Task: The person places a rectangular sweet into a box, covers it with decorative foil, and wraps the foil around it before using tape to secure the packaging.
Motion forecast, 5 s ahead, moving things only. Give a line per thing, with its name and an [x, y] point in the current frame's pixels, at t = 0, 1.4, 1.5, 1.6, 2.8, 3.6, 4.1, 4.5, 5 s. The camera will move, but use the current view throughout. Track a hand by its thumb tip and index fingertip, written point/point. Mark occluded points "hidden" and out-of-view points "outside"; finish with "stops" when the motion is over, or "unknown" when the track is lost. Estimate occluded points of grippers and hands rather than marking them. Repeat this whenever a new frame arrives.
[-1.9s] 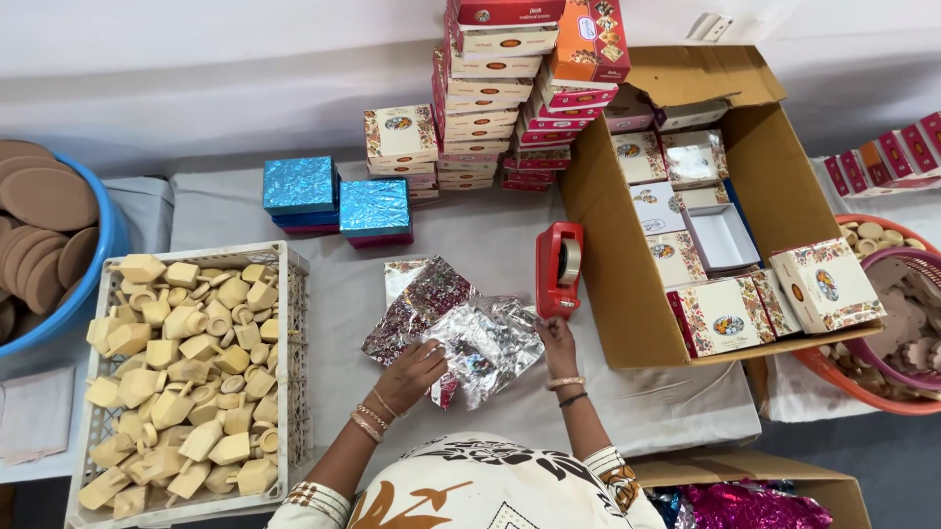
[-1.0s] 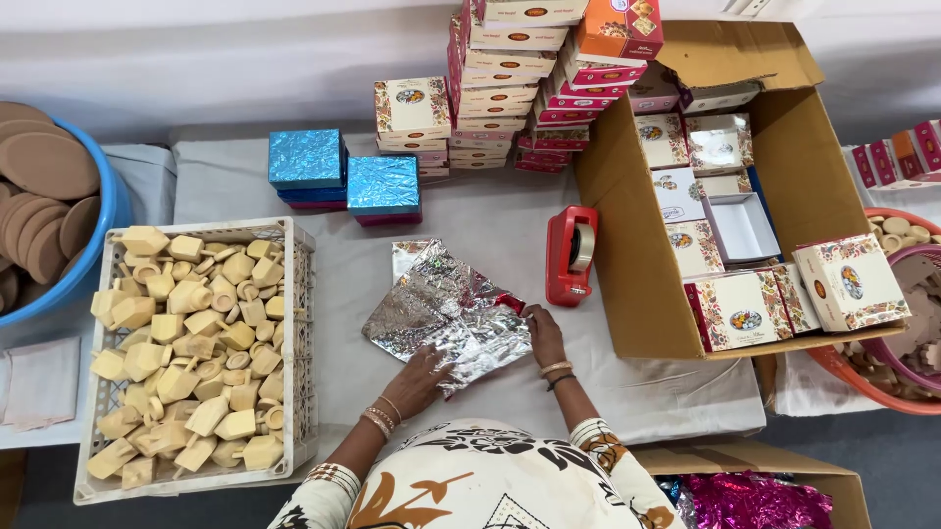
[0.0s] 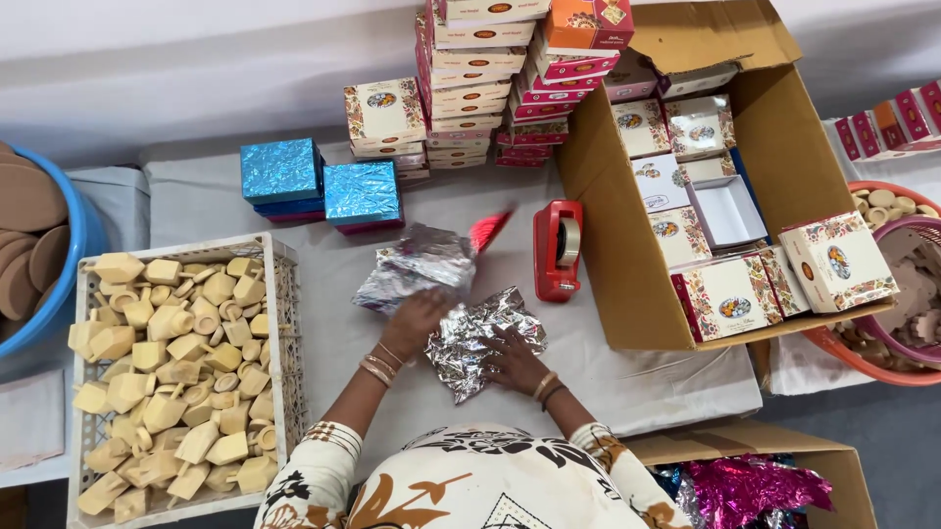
red and silver foil sheet: [450, 301] [472, 303] [472, 300] [472, 299] [468, 298] [468, 300] [466, 303] [472, 300] [473, 300]
left hand: [436, 322]/[446, 297] [451, 343]/[461, 339] [451, 337]/[459, 329] [450, 335]/[460, 325] [469, 345]/[486, 319] [474, 349]/[486, 318] [451, 335]/[451, 316] [419, 291]/[383, 290] [422, 286]/[386, 294]
right hand: [483, 377]/[480, 361] [526, 313]/[529, 294] [528, 313]/[532, 300] [528, 309]/[531, 300] [540, 347]/[535, 339] [527, 357]/[530, 353] [494, 344]/[463, 300] stops

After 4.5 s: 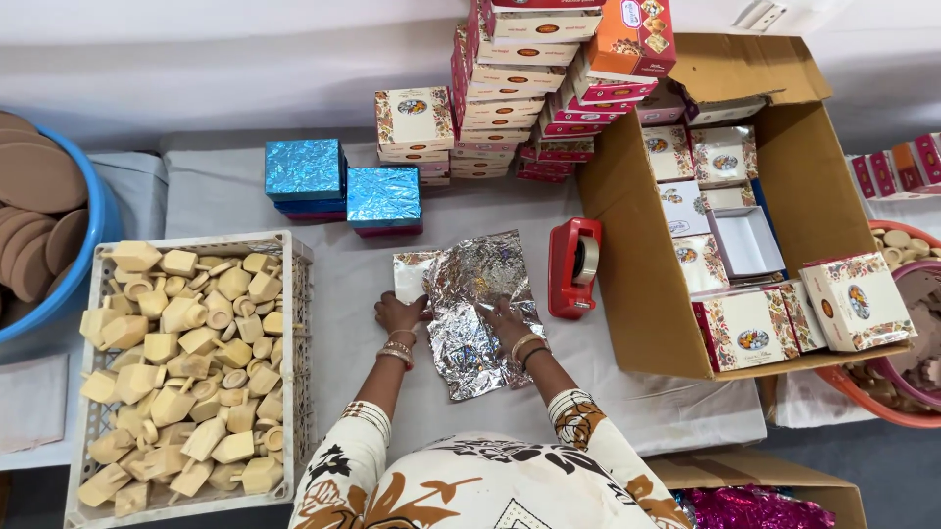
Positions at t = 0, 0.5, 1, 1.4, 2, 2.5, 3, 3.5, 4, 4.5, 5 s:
red and silver foil sheet: [482, 312] [483, 312] [482, 312] [472, 314] [473, 316] [473, 316] [473, 316] [473, 316] [475, 312] [468, 301] [466, 296]
small cream floral sweet box: [416, 281] [423, 283] [399, 286] [480, 303] [480, 311] stops
left hand: [427, 297]/[390, 293] [430, 293]/[394, 298] [394, 301]/[365, 288] [470, 330]/[466, 306] [470, 338]/[482, 325] [464, 343]/[487, 321] [464, 348]/[487, 320] [465, 347]/[480, 320] [461, 348]/[477, 326] [464, 344]/[474, 332] [452, 352]/[454, 328]
right hand: [502, 358]/[473, 306] [501, 362]/[474, 303] [502, 362]/[473, 305] [501, 360]/[485, 314] [494, 366]/[491, 333] [491, 357]/[493, 338] [513, 337]/[514, 299] [537, 331]/[536, 313] [511, 378]/[502, 362] [508, 349]/[498, 341] [496, 320]/[493, 314]

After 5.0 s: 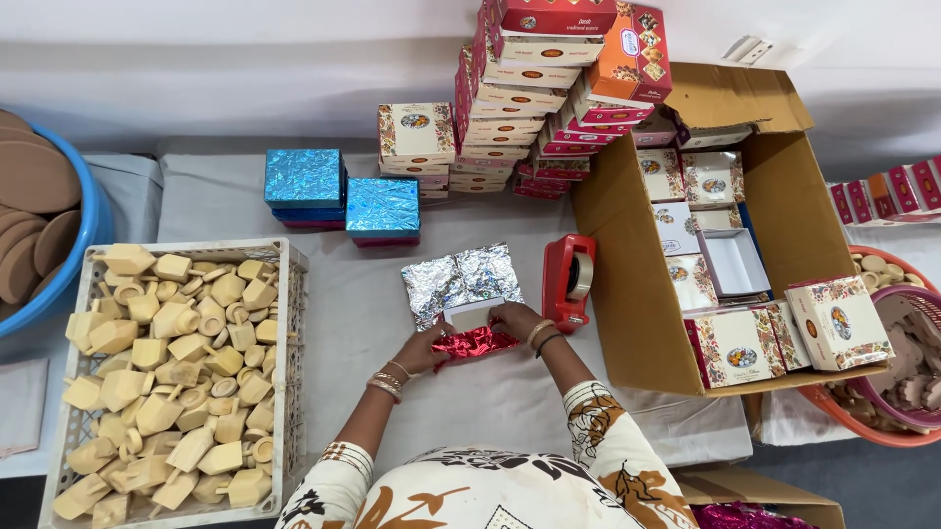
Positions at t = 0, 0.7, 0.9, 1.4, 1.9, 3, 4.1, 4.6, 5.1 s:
red and silver foil sheet: [465, 303] [463, 303] [463, 299] [466, 299] [466, 297] [467, 298] [456, 311] [459, 323] [459, 321]
left hand: [450, 358]/[452, 334] [425, 365]/[423, 339] [441, 351]/[445, 336] [466, 356]/[481, 335] [471, 349]/[487, 327] [477, 350]/[488, 319] [491, 344]/[490, 310] [488, 347]/[484, 308] [495, 282]/[511, 271]
right hand: [494, 327]/[491, 322] [491, 327]/[491, 319] [492, 326]/[492, 317] [510, 334]/[507, 308] [507, 323]/[509, 315] [499, 318]/[499, 313] [500, 314]/[531, 291] [495, 312]/[496, 304] [493, 316]/[492, 300]

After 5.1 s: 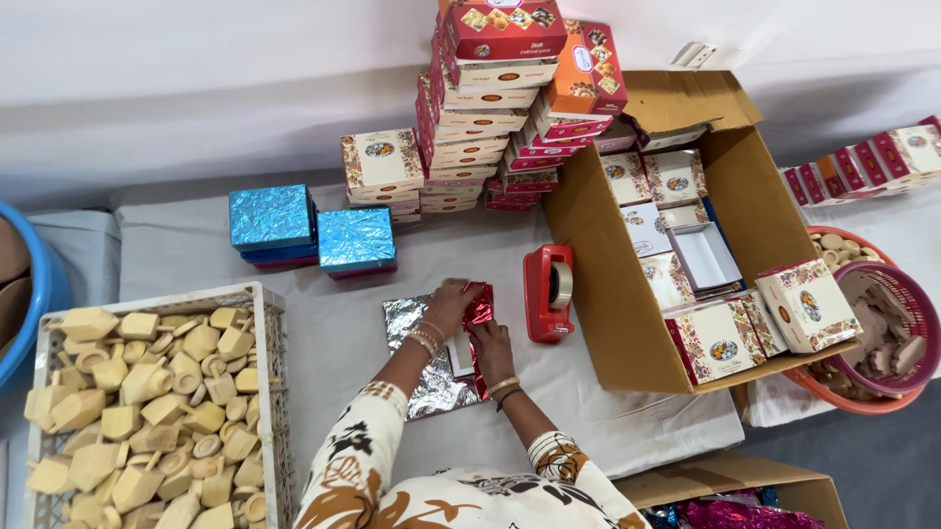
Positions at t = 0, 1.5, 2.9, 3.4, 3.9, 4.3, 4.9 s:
red and silver foil sheet: [438, 347] [441, 347] [469, 345] stops
left hand: [470, 303]/[485, 290] [460, 338]/[477, 328] [462, 348]/[452, 316] [474, 354]/[463, 312] [486, 365]/[467, 315] [490, 364]/[470, 321] [468, 427]/[468, 415]
right hand: [472, 338]/[469, 322] [490, 354]/[489, 348] [481, 338]/[459, 310] [477, 338]/[464, 304] [479, 337]/[471, 296] [470, 317]/[460, 309] [468, 343]/[455, 307]

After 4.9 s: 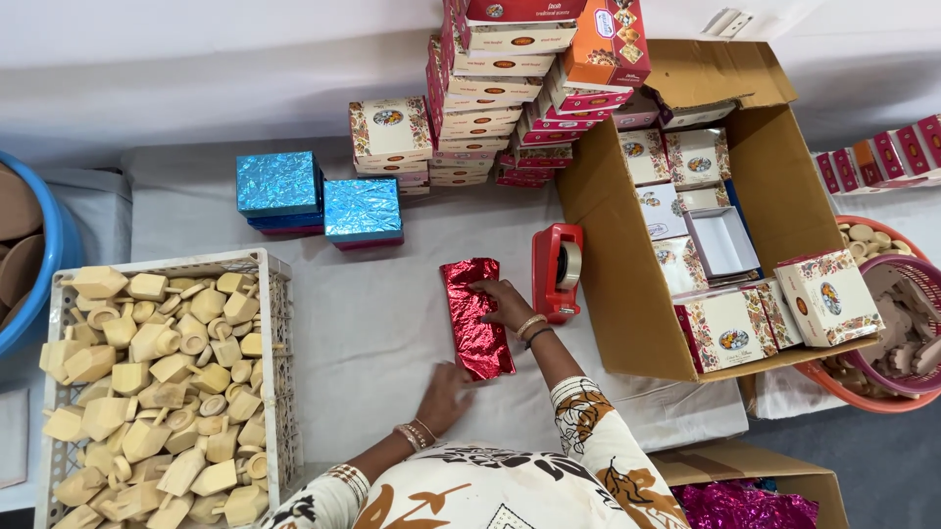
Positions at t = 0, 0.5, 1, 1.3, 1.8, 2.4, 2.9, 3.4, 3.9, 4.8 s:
left hand: [477, 403]/[478, 391] [461, 387]/[475, 372] [477, 329]/[483, 307] [477, 330]/[485, 303] [479, 339]/[484, 301] [470, 354]/[480, 300] [472, 351]/[481, 295] [474, 351]/[481, 294] [478, 332]/[480, 295] [480, 333]/[481, 294]
right hand: [481, 321]/[470, 284] [482, 324]/[469, 284] [482, 321]/[470, 282] [488, 318]/[482, 286] [573, 302]/[576, 302] [576, 302]/[573, 304] [573, 312]/[575, 309] [568, 318]/[569, 318] [566, 320]/[565, 319] [524, 351]/[524, 351]

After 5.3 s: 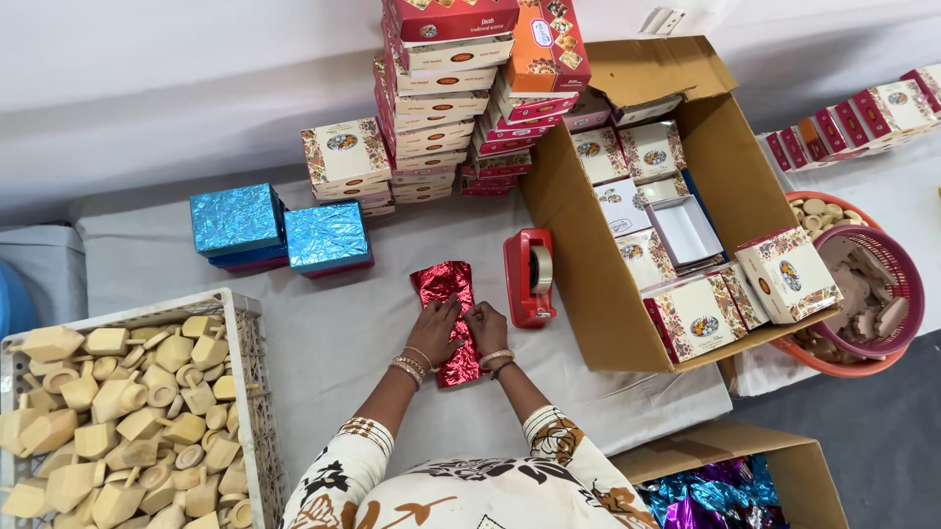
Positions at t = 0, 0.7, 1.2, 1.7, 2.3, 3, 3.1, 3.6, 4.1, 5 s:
left hand: [461, 344]/[459, 304] [462, 344]/[461, 302] [456, 339]/[457, 300] [457, 335]/[458, 294] [453, 334]/[452, 295] [424, 300]/[400, 288] [430, 300]/[402, 286] [435, 290]/[398, 282] [429, 287]/[408, 271] [436, 294]/[417, 267]
right hand: [465, 312]/[470, 312] [473, 313]/[485, 307] [464, 333]/[461, 315] [513, 409]/[513, 402] [478, 338]/[472, 320] [456, 314]/[452, 281] [455, 313]/[460, 280] [452, 302]/[468, 285] [446, 302]/[465, 275] [457, 292]/[461, 276]

